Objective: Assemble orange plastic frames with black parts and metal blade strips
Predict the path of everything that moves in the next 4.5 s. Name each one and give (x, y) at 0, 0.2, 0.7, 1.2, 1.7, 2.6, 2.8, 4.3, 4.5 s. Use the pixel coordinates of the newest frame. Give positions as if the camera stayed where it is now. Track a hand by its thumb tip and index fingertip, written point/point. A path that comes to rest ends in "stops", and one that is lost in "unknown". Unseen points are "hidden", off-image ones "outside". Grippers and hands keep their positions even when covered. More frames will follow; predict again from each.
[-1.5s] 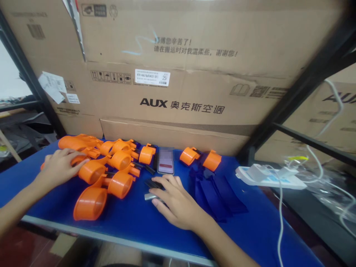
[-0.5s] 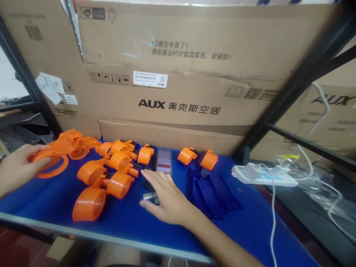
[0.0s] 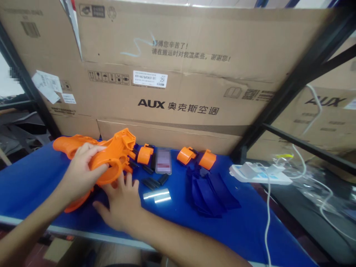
orange plastic frame: (111, 152) (118, 157) (135, 184) (159, 187) (160, 197) (153, 181) (153, 182) (156, 190) (155, 190)
orange plastic frame: (111, 168) (118, 172) (130, 198) (124, 190) (117, 192) stops
orange plastic frame: (77, 202) (63, 188) (70, 189) stops
metal blade strip: hidden hidden hidden hidden hidden (165, 193) (172, 183) (174, 160) (174, 161)
left hand: (105, 161)/(107, 151) (116, 164)/(117, 153) (132, 192)/(133, 175) (128, 198)/(129, 177) (140, 200)/(143, 171) (155, 158)/(154, 166) (156, 159)/(155, 167) (158, 162)/(159, 169) (159, 164)/(159, 174)
right hand: (92, 208)/(100, 177) (94, 206)/(99, 178) (159, 168)/(158, 160) (174, 161)/(169, 157) (168, 161)/(161, 159) (171, 188)/(168, 191) (180, 182)/(178, 184) (182, 163)/(179, 160) (182, 163)/(179, 161)

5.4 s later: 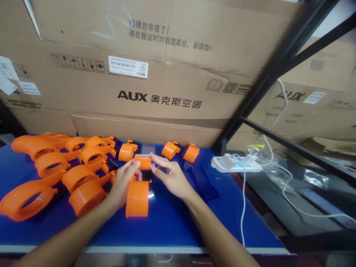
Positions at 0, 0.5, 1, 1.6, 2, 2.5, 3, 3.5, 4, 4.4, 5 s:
orange plastic frame: (138, 191) (135, 191) (141, 194) (142, 198) (138, 201) (139, 202) (139, 202) (140, 201) (139, 197) (140, 196) (138, 206)
metal blade strip: (143, 156) (142, 155) (142, 157) (144, 160) (145, 161) (145, 162) (146, 162) (146, 162) (141, 159) (141, 158) hidden
black plastic roller: hidden (146, 177) (153, 161) (147, 164) (145, 165) (145, 167) (146, 166) (146, 166) (142, 163) (142, 162) (144, 168)
small dark blue plastic clip: hidden hidden hidden hidden hidden hidden hidden (163, 173) (163, 163) (158, 165) (158, 166)
left hand: (140, 161)/(141, 169) (139, 161)/(138, 168) (144, 166)/(145, 165) (147, 167)/(148, 169) (144, 165)/(144, 170) (146, 165)/(145, 171) (147, 165)/(145, 172) (146, 166)/(144, 170) (142, 162)/(141, 168) (142, 162)/(141, 166) (148, 175)/(147, 170)
right hand: (152, 167)/(149, 154) (152, 179)/(148, 175) (156, 166)/(153, 157) (154, 172)/(147, 159) (174, 158)/(175, 158) (169, 166)/(171, 163) (170, 167)/(169, 167) (159, 173)/(163, 167) (167, 161)/(156, 155) (158, 161)/(154, 153) (153, 168)/(152, 163)

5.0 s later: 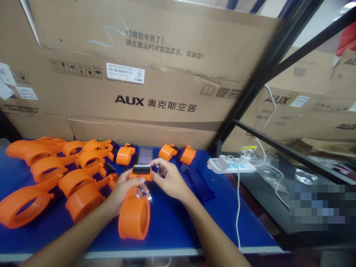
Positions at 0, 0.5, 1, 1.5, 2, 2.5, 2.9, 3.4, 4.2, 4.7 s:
orange plastic frame: (135, 209) (125, 204) (140, 206) (141, 204) (143, 202) (139, 207) (138, 221) (139, 209) (138, 213) hidden
black plastic roller: (141, 171) (136, 164) (138, 168) (137, 168) (136, 166) (139, 168) (143, 174) hidden hidden hidden
small dark blue plastic clip: (155, 169) (149, 166) (152, 166) (152, 172) (145, 178) (153, 167) (149, 176) (146, 173) (145, 176) hidden
left hand: (145, 177)/(144, 173) (137, 171)/(138, 174) (144, 172)/(141, 165) (143, 171)/(141, 165) (142, 169)/(140, 162) (145, 172)/(142, 161) (150, 178)/(147, 162) (150, 176)/(152, 166) (148, 175)/(153, 173) unknown
right hand: (150, 171)/(149, 166) (148, 174)/(148, 156) (150, 170)/(149, 156) (149, 175)/(143, 157) (149, 173)/(143, 156) (153, 169)/(147, 157) (152, 170)/(143, 165) (146, 173)/(149, 167) (176, 176)/(169, 172) (177, 163)/(174, 164)

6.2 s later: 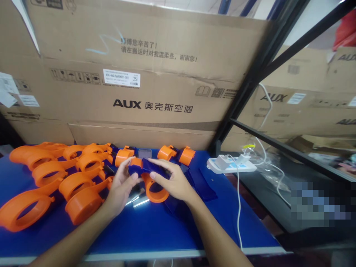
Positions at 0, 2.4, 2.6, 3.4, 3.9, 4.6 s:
orange plastic frame: (151, 184) (12, 186) stops
orange plastic frame: hidden hidden (41, 152) (75, 143) (141, 188) (124, 183)
right hand: (151, 174)/(148, 159) (163, 165)/(149, 160) (163, 165)/(150, 161) (153, 167)/(147, 157) (156, 160)/(152, 156) (148, 196)/(145, 198)

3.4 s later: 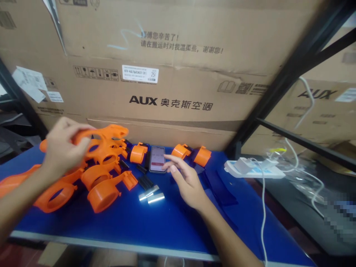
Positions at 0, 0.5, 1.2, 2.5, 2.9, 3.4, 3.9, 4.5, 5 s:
orange plastic frame: (96, 138) (158, 186) (141, 180) (147, 191) (148, 192) (152, 200) (153, 196) (148, 193) (143, 190)
metal blade strip: (152, 190) (154, 190) (155, 191) (172, 162) (171, 161) (163, 165) (158, 160) (154, 160) (149, 157)
left hand: (87, 135)/(91, 129) (159, 182)/(160, 163) (144, 160)/(144, 168) (151, 168)/(150, 170) (151, 166)/(150, 170) (155, 172)/(156, 174) (153, 169)/(155, 175) (151, 167)/(149, 173) unknown
right hand: (171, 166)/(164, 156) (173, 159)/(168, 155) (164, 194)/(160, 196) (174, 162)/(174, 158) (174, 161)/(174, 159) (169, 168)/(165, 166) (164, 173)/(163, 156) (174, 182)/(174, 178) (154, 187)/(148, 179)

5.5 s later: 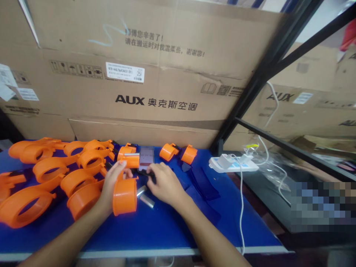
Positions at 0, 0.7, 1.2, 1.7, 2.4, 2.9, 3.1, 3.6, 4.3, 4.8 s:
orange plastic frame: (126, 188) (140, 201) (136, 201) (135, 203) (133, 199) (133, 199) (135, 200) (140, 201) (142, 202) (142, 204)
metal blade strip: (131, 154) (142, 163) (141, 162) (141, 164) (138, 162) (139, 162) (139, 162) (137, 164) stops
black plastic roller: (146, 176) (144, 167) (142, 167) (141, 168) (139, 166) (139, 165) (140, 166) (137, 168) stops
small dark blue plastic clip: hidden hidden hidden (165, 177) (158, 166) (152, 166) (152, 167) (149, 164) (151, 167) (149, 171)
left hand: (128, 162)/(128, 172) (144, 173)/(144, 169) (138, 167)/(140, 173) (140, 167)/(139, 172) (135, 164)/(136, 173) (135, 164)/(137, 174) (137, 165)/(138, 170) (142, 169)/(140, 167) (143, 171)/(141, 170) (144, 172)/(141, 170)
right hand: (153, 177)/(148, 173) (151, 171)/(144, 166) (152, 168)/(145, 163) (162, 178)/(161, 171) (158, 165)/(155, 168) (154, 168)/(148, 160) (156, 167)/(149, 162) (152, 175)/(146, 170) (154, 173)/(149, 164) (150, 173)/(150, 171)

